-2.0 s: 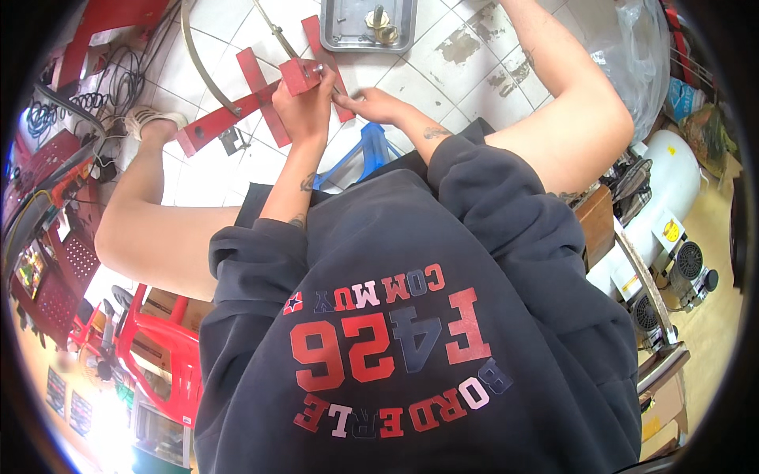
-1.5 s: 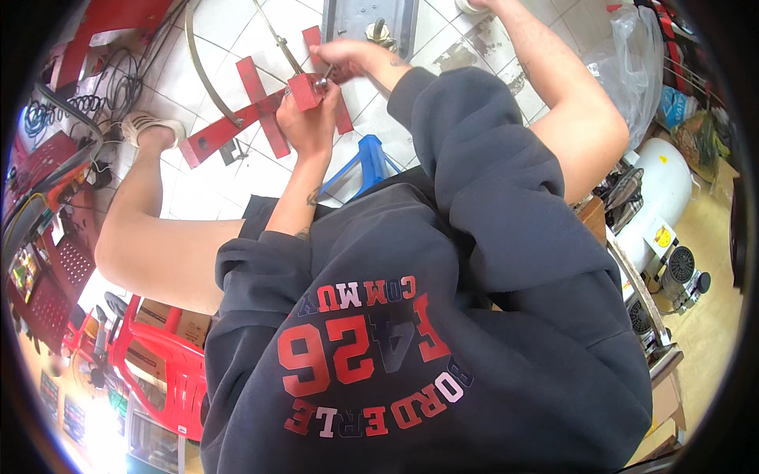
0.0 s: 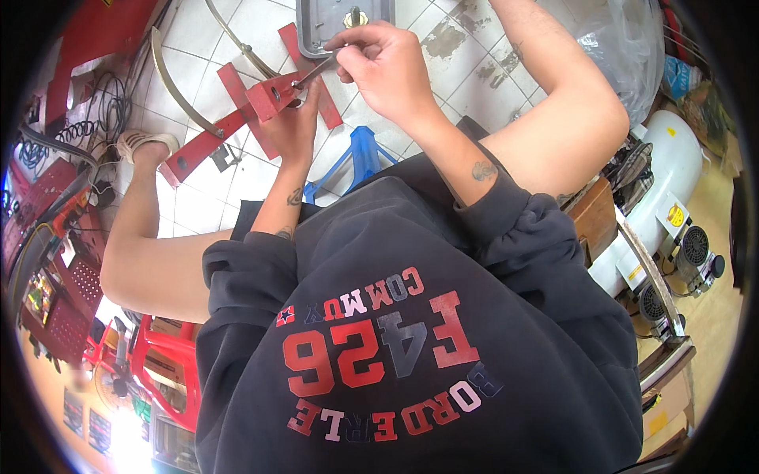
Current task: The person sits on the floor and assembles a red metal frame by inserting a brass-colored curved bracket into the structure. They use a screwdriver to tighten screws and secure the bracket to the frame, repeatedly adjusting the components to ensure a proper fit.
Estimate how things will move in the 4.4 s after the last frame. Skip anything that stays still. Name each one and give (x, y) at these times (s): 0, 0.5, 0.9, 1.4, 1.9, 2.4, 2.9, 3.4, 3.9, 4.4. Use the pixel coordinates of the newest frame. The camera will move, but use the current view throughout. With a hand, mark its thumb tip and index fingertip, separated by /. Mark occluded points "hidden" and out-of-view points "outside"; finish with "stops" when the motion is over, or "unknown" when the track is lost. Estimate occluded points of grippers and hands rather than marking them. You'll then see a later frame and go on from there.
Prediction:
L-shaped steel socket wrench: (320, 68) (315, 59) (313, 60) (304, 67) (289, 63) (292, 52) (312, 111) (289, 69) (317, 114) (300, 81)
left hand: (317, 83)/(301, 81) (310, 77)/(288, 77) (314, 73)/(283, 74) (308, 79)/(294, 80) (306, 79)/(294, 84) (305, 77)/(290, 79) (307, 84)/(292, 84) stops
right hand: (344, 54)/(332, 49) (337, 23)/(326, 33) (335, 19)/(327, 26) (321, 22)/(318, 33) (270, 22)/(277, 20) (282, 57)/(284, 50) (318, 136)/(321, 122) (260, 26)/(275, 22) (338, 150)/(337, 135) (294, 84)/(316, 83)

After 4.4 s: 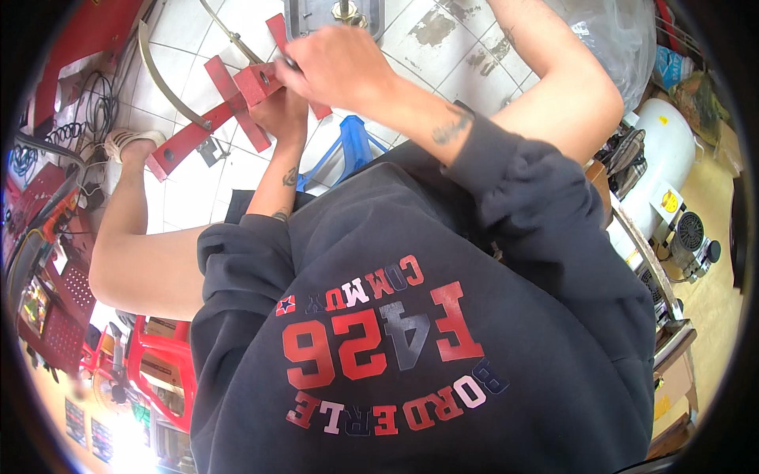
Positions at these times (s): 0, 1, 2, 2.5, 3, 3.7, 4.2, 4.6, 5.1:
L-shaped steel socket wrench: (291, 64) (328, 96) (309, 77) (306, 82) (292, 72) (298, 89) (305, 93) (301, 86) (308, 85)
brass curved bracket: (235, 38) (236, 35) (236, 35) (236, 36) (235, 36) (257, 47) stops
left hand: (300, 69)/(282, 72) (292, 83)/(282, 76) (270, 84)/(273, 75) stops
right hand: (285, 67)/(308, 66) (326, 116)/(334, 106) (313, 101)/(328, 100) (313, 103)/(328, 101) (304, 115)/(322, 105) (316, 130)/(312, 121) (330, 121)/(329, 113) (322, 118)/(322, 99) (317, 104)/(325, 99)

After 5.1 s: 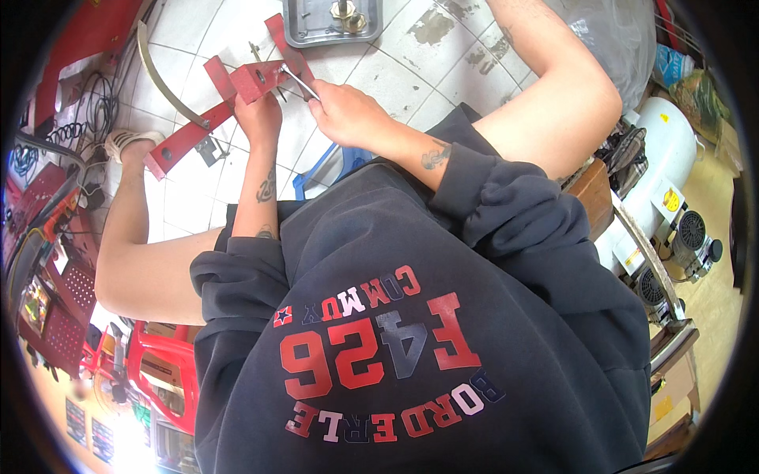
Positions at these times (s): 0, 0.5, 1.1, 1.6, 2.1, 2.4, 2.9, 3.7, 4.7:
L-shaped steel socket wrench: (304, 85) (285, 75) (304, 85) (296, 54) (288, 60) (292, 65) (298, 65) stops
left hand: (263, 84)/(272, 68) (265, 90)/(267, 75) (260, 85)/(265, 70) (265, 82)/(270, 69) (267, 81)/(271, 74) (266, 67)/(269, 81) stops
right hand: (312, 103)/(321, 99) (296, 103)/(311, 105) (323, 104)/(321, 92) (279, 54)/(292, 74) (279, 62)/(287, 71) (290, 70)/(291, 69) (285, 66)/(293, 66) stops

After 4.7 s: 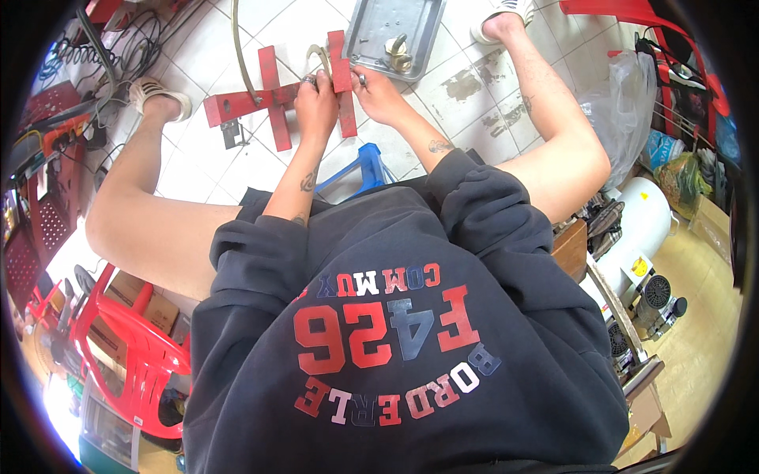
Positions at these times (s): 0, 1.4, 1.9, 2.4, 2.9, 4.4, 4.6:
red metal frame: (275, 98) (282, 92) (295, 89) (291, 94) (297, 93) (308, 89) (313, 87)
L-shaped steel socket wrench: (359, 78) hidden (364, 71) (372, 66) (341, 24) outside outside
brass curved bracket: (317, 52) (318, 37) (299, 48) (299, 32) (298, 24) (350, 39) (355, 25)
chrome socket wrench: (311, 78) (312, 48) (302, 50) (293, 52) hidden hidden hidden
left hand: (327, 74)/(330, 87) (327, 36)/(338, 51) (291, 37)/(306, 57) (319, 45)/(307, 61) (319, 44)/(310, 57) (336, 79)/(343, 77) (326, 80)/(334, 84)
right hand: (348, 76)/(350, 77) (349, 74)/(348, 84) (350, 72)/(349, 85) (351, 75)/(350, 86) (334, 13)/(336, 29) outside/(339, 5) outside

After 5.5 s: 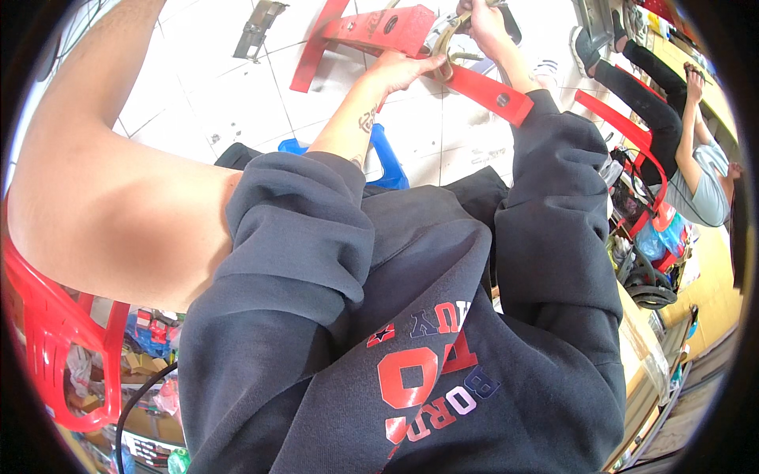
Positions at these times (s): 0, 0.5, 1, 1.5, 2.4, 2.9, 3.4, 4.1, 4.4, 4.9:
red metal frame: (409, 53) (395, 51) (381, 42) (399, 47) (398, 49) (389, 47) (376, 47) (391, 49) (394, 52) (378, 48)
L-shaped steel socket wrench: (480, 6) (437, 15) (470, 9) (464, 94) (455, 108) (467, 75) (426, 33) (456, 52) (443, 44) (425, 34)
brass curved bracket: (448, 36) (433, 33) (450, 31) (458, 39) (451, 43) (438, 52) (421, 37) (437, 34) (439, 37) (421, 30)
chrome socket wrench: hidden (426, 52) (419, 57) (413, 59) (411, 60) (404, 62) (402, 65) (414, 52) stops
left hand: (448, 56)/(433, 52) (444, 70)/(422, 70) (437, 66)/(419, 72) (433, 68)/(418, 73) (437, 66)/(424, 68) (434, 68)/(424, 68) (436, 72)/(430, 73) (418, 67)/(432, 68) (415, 80)/(437, 69) (423, 77)/(434, 67)
right hand: outside/(458, 9) outside (454, 2)/(450, 18) (462, 82)/(447, 73) (446, 94)/(436, 99) (468, 66)/(443, 68) (399, 41)/(410, 48) (459, 39)/(446, 60) (461, 48)/(445, 64) (404, 33)/(405, 43)

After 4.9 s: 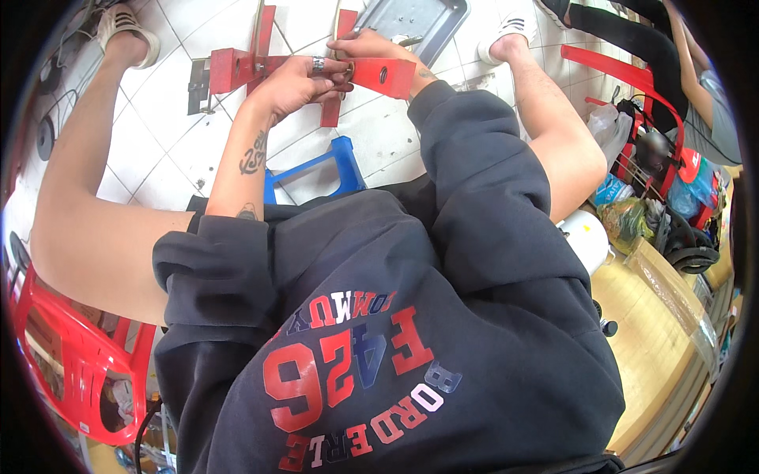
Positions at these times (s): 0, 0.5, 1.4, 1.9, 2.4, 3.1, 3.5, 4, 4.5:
red metal frame: (299, 69) (297, 71) (289, 68) (289, 67) (283, 70) (290, 68) (294, 67) stops
L-shaped steel socket wrench: (351, 37) (339, 35) (336, 30) (334, 30) (392, 54) (382, 94) (387, 87) (387, 87) hidden
chrome socket wrench: (318, 65) (291, 57) (306, 69) (310, 65) (304, 65) (300, 69) (308, 63) (300, 58) hidden
left hand: (335, 83)/(349, 68) (330, 64)/(329, 53) (334, 63)/(334, 61) (343, 66)/(342, 63) (343, 66)/(341, 63) (332, 66)/(331, 68) (340, 69)/(340, 65) (337, 72)/(329, 54) (337, 79)/(327, 87)
right hand: (326, 44)/(338, 51) (325, 49)/(334, 50) (325, 37)/(336, 42) (326, 36)/(336, 41) (385, 66)/(381, 70) (352, 88)/(351, 86) (346, 80)/(359, 75) (348, 80)/(359, 83) (350, 80)/(359, 84)

